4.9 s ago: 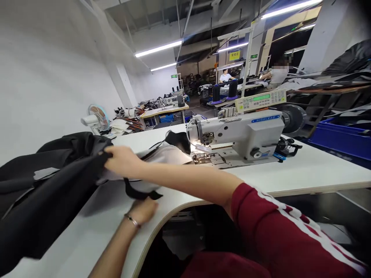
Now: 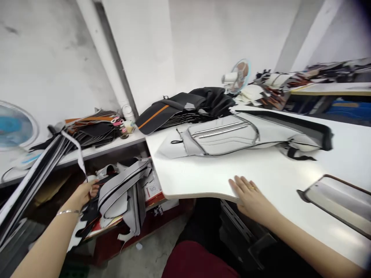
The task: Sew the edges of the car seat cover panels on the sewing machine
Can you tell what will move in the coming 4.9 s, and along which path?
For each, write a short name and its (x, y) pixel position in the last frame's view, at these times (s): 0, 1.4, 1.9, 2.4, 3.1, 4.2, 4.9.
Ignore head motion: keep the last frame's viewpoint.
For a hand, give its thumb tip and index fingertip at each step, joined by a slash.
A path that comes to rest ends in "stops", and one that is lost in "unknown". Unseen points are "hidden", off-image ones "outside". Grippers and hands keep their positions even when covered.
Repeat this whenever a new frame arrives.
grey and black car seat cover: (241, 135) (239, 135) (269, 145) (271, 147) (289, 158) (310, 169) (313, 172)
long white plastic strip with black edge: (80, 158) (267, 191) (295, 215) (293, 212) (306, 231) (329, 251) (331, 266)
left hand: (101, 179)/(101, 178) (272, 158)/(283, 156) (303, 178)/(313, 177) (312, 172)/(325, 167) (345, 186)/(358, 189) outside outside
right hand: (243, 198)/(231, 181) (277, 190)/(273, 191) (301, 210)/(314, 198) (298, 205)/(313, 191) (318, 220)/(330, 203) (345, 244)/(356, 226) (342, 275)/(324, 258)

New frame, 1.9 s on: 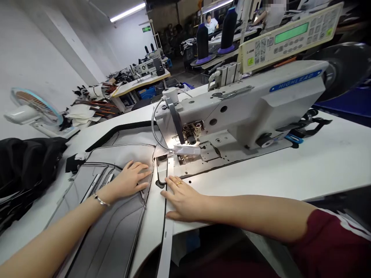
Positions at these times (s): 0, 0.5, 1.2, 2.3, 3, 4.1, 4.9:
grey and black car seat cover: (104, 193) (109, 190) (125, 189) (139, 185) (140, 189) (145, 186) (148, 181)
long white plastic strip with black edge: (168, 228) (166, 226) (179, 230) (191, 229) (199, 256) (197, 245) (197, 239)
left hand: (149, 184)/(152, 174) (149, 172)/(150, 160) (162, 166)/(166, 159) (177, 165)/(180, 159) (179, 167)/(183, 161) (191, 191)/(187, 187) (190, 190)/(187, 187)
right hand: (166, 218)/(163, 194) (162, 216)/(159, 186) (174, 212)/(168, 184) (188, 211)/(182, 186) (203, 258)/(194, 252) (194, 224)/(196, 226) (194, 221)/(199, 226)

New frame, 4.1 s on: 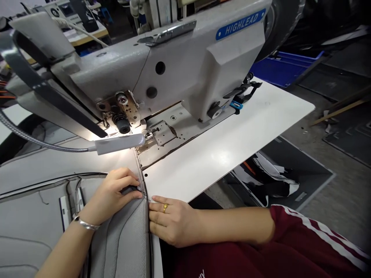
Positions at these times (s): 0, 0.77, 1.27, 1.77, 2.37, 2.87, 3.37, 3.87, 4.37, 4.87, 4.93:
grey and black car seat cover: (70, 212) (78, 200) (81, 197) (71, 210) (66, 223) (70, 227) (69, 227) (66, 233) (65, 225) (67, 206) (69, 204)
long white plastic strip with black edge: (156, 251) (155, 245) (156, 241) (158, 249) (161, 259) (168, 258) (168, 257) (170, 263) (167, 248) (162, 223) (161, 221)
left hand: (143, 191)/(139, 187) (143, 189)/(141, 185) (144, 188)/(141, 185) (133, 169)/(134, 159) (135, 169)/(134, 154) (138, 167)/(136, 153) (138, 167)/(137, 155) (138, 167)/(138, 162) (140, 168)/(139, 159) (139, 173)/(140, 167) (139, 176)/(140, 169)

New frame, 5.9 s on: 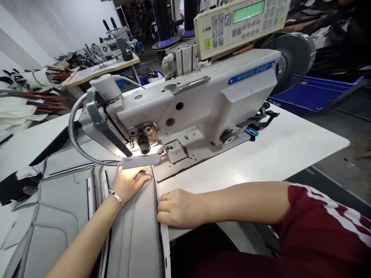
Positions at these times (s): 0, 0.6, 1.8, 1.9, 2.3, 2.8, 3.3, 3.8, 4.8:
grey and black car seat cover: (93, 201) (92, 205) (97, 189) (96, 190) (96, 194) (100, 183) (99, 182) (101, 186) (95, 175)
long white plastic strip with black edge: (165, 241) (167, 266) (164, 248) (164, 251) (166, 263) (163, 251) (162, 241) (162, 243) (159, 222)
left hand: (149, 173)/(146, 170) (143, 189)/(144, 180) (147, 167)/(147, 167) (148, 167)/(147, 167) (148, 201)/(153, 188) (150, 181)/(151, 175) (151, 181)/(152, 180) (152, 194)/(155, 184) (146, 169)/(149, 167)
right hand: (161, 211)/(167, 216) (164, 249)/(166, 250) (163, 224)/(169, 229) (162, 224)/(169, 229) (163, 235)/(172, 237) (161, 227)/(169, 231) (158, 217)/(164, 219) (160, 214)/(163, 218) (158, 206)/(149, 195)

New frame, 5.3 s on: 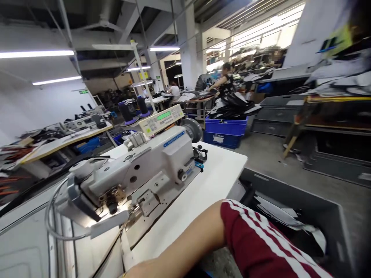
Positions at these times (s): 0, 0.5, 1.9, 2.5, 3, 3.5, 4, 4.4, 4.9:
grey and black car seat cover: (42, 274) outside outside outside outside outside outside outside outside

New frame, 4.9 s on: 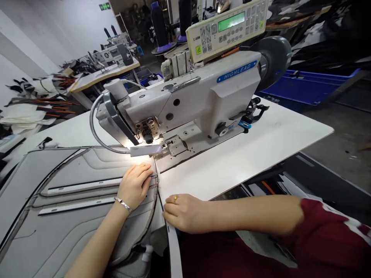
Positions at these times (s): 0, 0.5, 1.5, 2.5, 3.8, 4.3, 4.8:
grey and black car seat cover: (81, 205) (91, 199) (101, 183) (94, 183) (93, 179) (82, 186) (85, 185)
long white plastic strip with black edge: (172, 238) (163, 233) (163, 212) (162, 213) (161, 210) (155, 230) hidden
left hand: (148, 177)/(153, 173) (149, 174)/(154, 171) (150, 170)/(155, 165) (149, 176)/(156, 170) (142, 174)/(150, 166) (124, 176)/(141, 173) (137, 192)/(148, 180)
right hand: (170, 214)/(173, 217) (161, 209)/(168, 211) (161, 191)/(165, 195) (157, 192)/(156, 190) (160, 188)/(160, 186) (121, 224)/(134, 213) unknown

